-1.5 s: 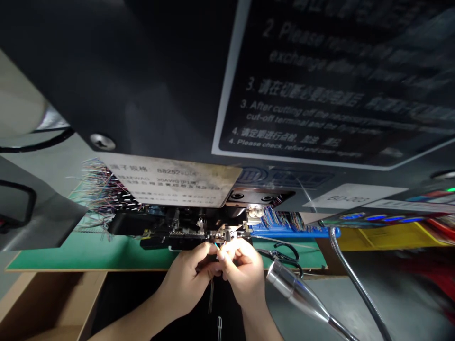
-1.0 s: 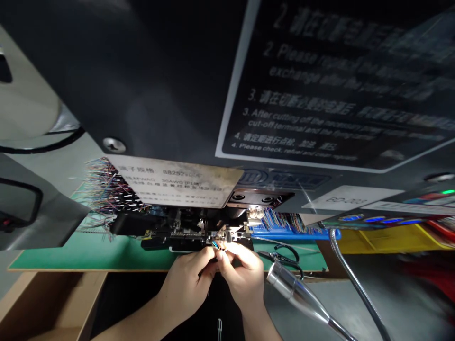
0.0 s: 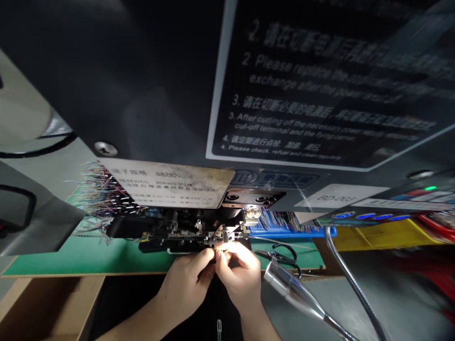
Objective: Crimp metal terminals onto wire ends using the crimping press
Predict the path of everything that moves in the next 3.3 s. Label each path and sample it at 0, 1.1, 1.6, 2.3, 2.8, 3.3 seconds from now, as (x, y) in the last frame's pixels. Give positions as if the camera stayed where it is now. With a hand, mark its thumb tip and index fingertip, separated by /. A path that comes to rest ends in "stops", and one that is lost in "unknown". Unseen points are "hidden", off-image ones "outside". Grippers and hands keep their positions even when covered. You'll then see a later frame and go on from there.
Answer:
right hand: (220, 252)/(214, 249) (220, 255)/(214, 253) (217, 250)/(214, 251) (219, 256)/(216, 263) (217, 251)/(214, 252) (220, 272)/(223, 262)

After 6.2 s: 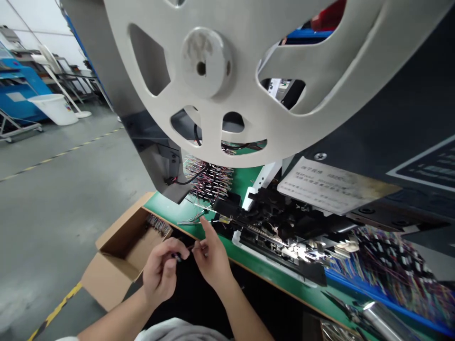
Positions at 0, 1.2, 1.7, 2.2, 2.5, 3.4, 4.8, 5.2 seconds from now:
black-sleeved multicolor wire harness: (185, 251) (251, 273) (246, 277) (246, 284) (240, 274) (250, 274) (258, 277) (256, 278)
left hand: (173, 261)/(176, 243) (241, 278)/(255, 267) (249, 279)/(250, 260) (250, 288)/(254, 278) (244, 275)/(243, 272) (253, 278)/(259, 273) (261, 280)/(263, 282) (260, 278)/(262, 276)
right hand: (199, 246)/(202, 221) (250, 271)/(250, 275) (257, 271)/(250, 268) (250, 271)/(246, 284) (250, 274)/(245, 273) (253, 272)/(253, 281) (263, 279)/(262, 277) (261, 277)/(255, 279)

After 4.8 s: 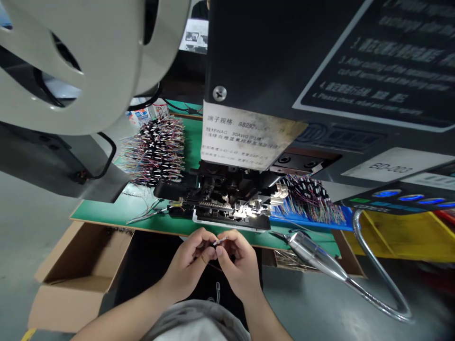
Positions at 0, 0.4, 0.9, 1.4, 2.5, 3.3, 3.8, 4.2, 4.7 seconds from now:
black-sleeved multicolor wire harness: (213, 245) (213, 246) (216, 253) (218, 249) (241, 234) (239, 228) (237, 224) stops
left hand: (215, 247)/(218, 247) (214, 246)/(218, 242) (211, 254)/(223, 248) (223, 252)/(222, 253) (249, 237)/(243, 237) (241, 233)/(243, 237) (237, 231)/(242, 232) (239, 229)/(245, 230) (240, 229)/(242, 236)
right hand: (218, 245)/(218, 243) (217, 243)/(213, 247) (219, 246)/(211, 250) (222, 243)/(223, 245) (247, 226)/(246, 232) (245, 225)/(242, 216) (242, 220)/(241, 217) (241, 220)/(243, 221) (242, 221)/(240, 217)

